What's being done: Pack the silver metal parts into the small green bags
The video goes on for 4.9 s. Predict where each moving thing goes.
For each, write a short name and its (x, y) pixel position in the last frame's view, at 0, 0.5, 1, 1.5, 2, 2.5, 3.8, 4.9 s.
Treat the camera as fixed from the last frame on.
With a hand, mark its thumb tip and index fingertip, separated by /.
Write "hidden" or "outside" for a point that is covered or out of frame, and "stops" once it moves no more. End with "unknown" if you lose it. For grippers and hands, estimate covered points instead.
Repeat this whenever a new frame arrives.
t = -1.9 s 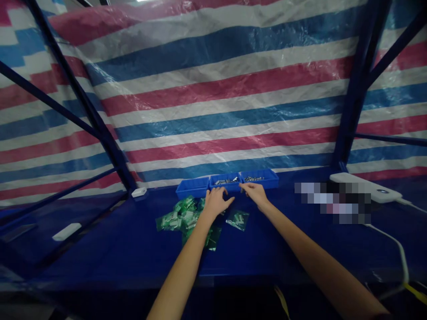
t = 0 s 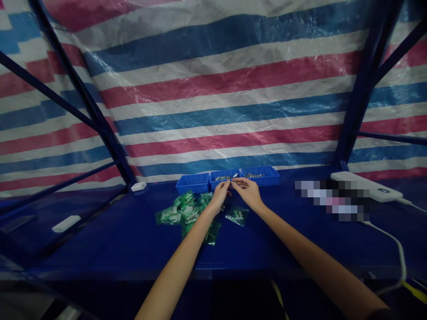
left hand: (230, 180)/(234, 184) (233, 195)/(230, 193) (227, 195)/(227, 193) (224, 189)/(225, 189) (226, 189)/(227, 190) (227, 191)/(229, 192) (233, 190)/(232, 194) (231, 198)/(227, 197)
right hand: (232, 183)/(232, 181) (237, 182)/(238, 183) (232, 191)/(230, 189) (224, 211)/(226, 207) (232, 203)/(232, 199) (231, 204)/(231, 199) (236, 188)/(232, 188) (235, 179)/(234, 174)

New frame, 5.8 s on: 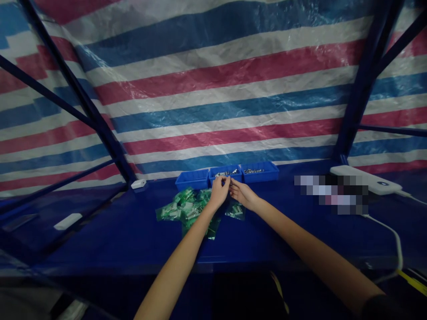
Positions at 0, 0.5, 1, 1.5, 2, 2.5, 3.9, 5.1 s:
left hand: (229, 178)/(231, 182) (230, 193)/(226, 189) (228, 196)/(227, 194) (229, 194)/(226, 193) (228, 197)/(226, 195) (226, 192)/(227, 188) (235, 182)/(234, 183) (229, 184)/(229, 189)
right hand: (230, 180)/(227, 182) (234, 178)/(235, 183) (235, 177)/(233, 177) (234, 192)/(235, 190) (234, 196)/(235, 193) (234, 184)/(235, 186) (233, 174)/(230, 178) (231, 189)/(231, 188)

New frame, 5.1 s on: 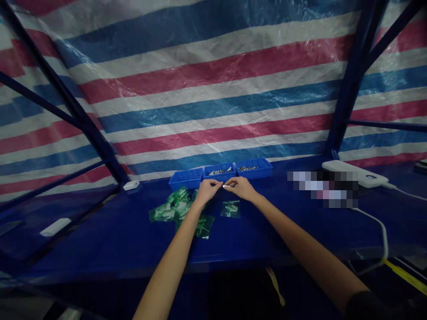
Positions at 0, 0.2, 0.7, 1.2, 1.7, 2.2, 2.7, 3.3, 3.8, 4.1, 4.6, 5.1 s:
small green bag: (230, 209) (230, 209) (230, 209) (230, 209) (230, 209) (230, 209) (230, 209) (220, 185) (224, 175) (204, 165) (191, 173) hidden
left hand: (223, 183)/(223, 188) (225, 179)/(225, 188) (223, 174)/(224, 178) (215, 181)/(214, 183) (215, 195)/(214, 193) (223, 181)/(224, 178) (234, 191)/(230, 183) (228, 186)/(222, 184) (225, 181)/(223, 178) (204, 166)/(200, 164) (197, 173)/(193, 170) (185, 206)/(181, 187)
right hand: (225, 187)/(225, 186) (223, 180)/(226, 181) (223, 179)/(223, 177) (228, 178)/(229, 180) (225, 172)/(223, 166) (224, 181)/(220, 184) (227, 176)/(228, 180) (228, 174)/(226, 175) (227, 177)/(228, 177) (227, 176)/(228, 173) (221, 180)/(219, 180) (211, 206)/(204, 195)

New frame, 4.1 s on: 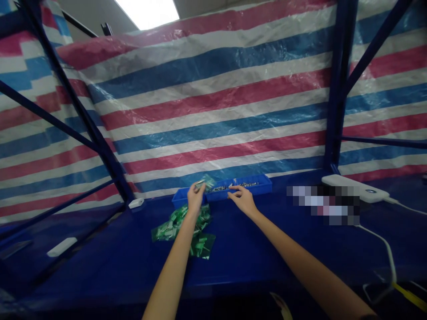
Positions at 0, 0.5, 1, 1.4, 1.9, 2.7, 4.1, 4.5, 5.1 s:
small green bag: (206, 182) (195, 190) hidden hidden hidden hidden hidden hidden hidden
small green bag: hidden hidden hidden hidden (211, 214) (223, 190) (194, 180) hidden hidden
small green bag: hidden hidden hidden hidden hidden hidden hidden (209, 216) (216, 206)
left hand: (206, 183)/(203, 181) (200, 190)/(196, 187) (188, 224)/(184, 205) (193, 227)/(190, 209) (213, 215)/(214, 211) (218, 188)/(218, 185) (193, 183)/(193, 186) (195, 192)/(190, 189) (218, 198)/(220, 198)
right hand: (228, 193)/(229, 189) (222, 197)/(220, 197) (213, 223)/(206, 212) (216, 221)/(206, 215) (218, 211)/(213, 211) (221, 194)/(221, 190) (221, 200)/(220, 195) (220, 214)/(217, 207) (222, 204)/(219, 206)

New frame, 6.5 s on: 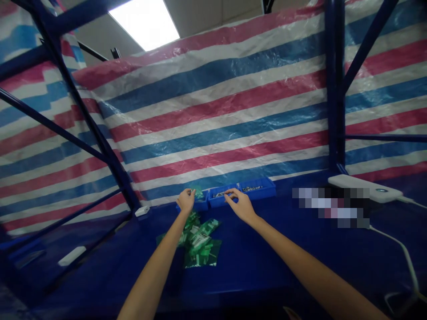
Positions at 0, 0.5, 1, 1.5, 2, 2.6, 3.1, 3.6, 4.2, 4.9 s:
small green bag: (209, 227) (209, 227) (219, 222) (232, 204) (225, 197) (198, 195) hidden hidden hidden hidden
small green bag: hidden hidden hidden hidden hidden hidden hidden (217, 234) (230, 209) (216, 201)
small green bag: hidden hidden hidden hidden hidden (210, 255) (210, 255) (208, 252) (226, 243) (224, 241)
left hand: (194, 191)/(192, 191) (202, 196)/(200, 194) (223, 192)/(227, 193) (231, 204)/(228, 205) (226, 201)/(225, 198) (198, 194)/(196, 195) (206, 213)/(207, 204) (211, 234)/(208, 222) (227, 218)/(220, 208) (218, 201)/(216, 203)
right hand: (227, 195)/(225, 194) (218, 224)/(214, 215) (221, 225)/(219, 224) (230, 193)/(232, 198) (232, 198)/(228, 199) (224, 201)/(221, 196) (213, 255)/(208, 223) (216, 247)/(208, 228) (233, 216)/(230, 200) (221, 202)/(220, 199)

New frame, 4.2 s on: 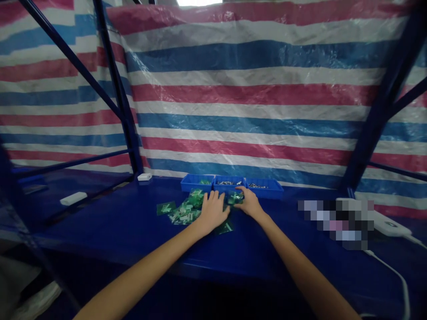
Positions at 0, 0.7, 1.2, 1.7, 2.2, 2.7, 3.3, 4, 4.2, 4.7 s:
small green bag: (235, 198) (227, 186) (220, 191) (223, 189) (204, 178) (205, 179) (205, 181) (205, 181) (205, 181) hidden
small green bag: hidden hidden hidden hidden (218, 207) (217, 207) (231, 189) (232, 185) (233, 184) (215, 177)
left hand: (230, 204)/(224, 194) (228, 187)/(225, 188) (211, 196)/(219, 197) (222, 189)/(220, 190) (203, 173)/(200, 170) (206, 178)/(203, 172) (229, 184)/(228, 185) (230, 187)/(228, 184) (228, 187)/(229, 182) (215, 178)/(215, 178)
right hand: (235, 205)/(235, 189) (231, 188)/(230, 185) (231, 196)/(225, 199) (229, 187)/(230, 183) (229, 188)/(231, 179) (220, 209)/(224, 201) (231, 191)/(238, 179) (237, 186)/(235, 183) (240, 185)/(236, 186) (232, 188)/(234, 182)

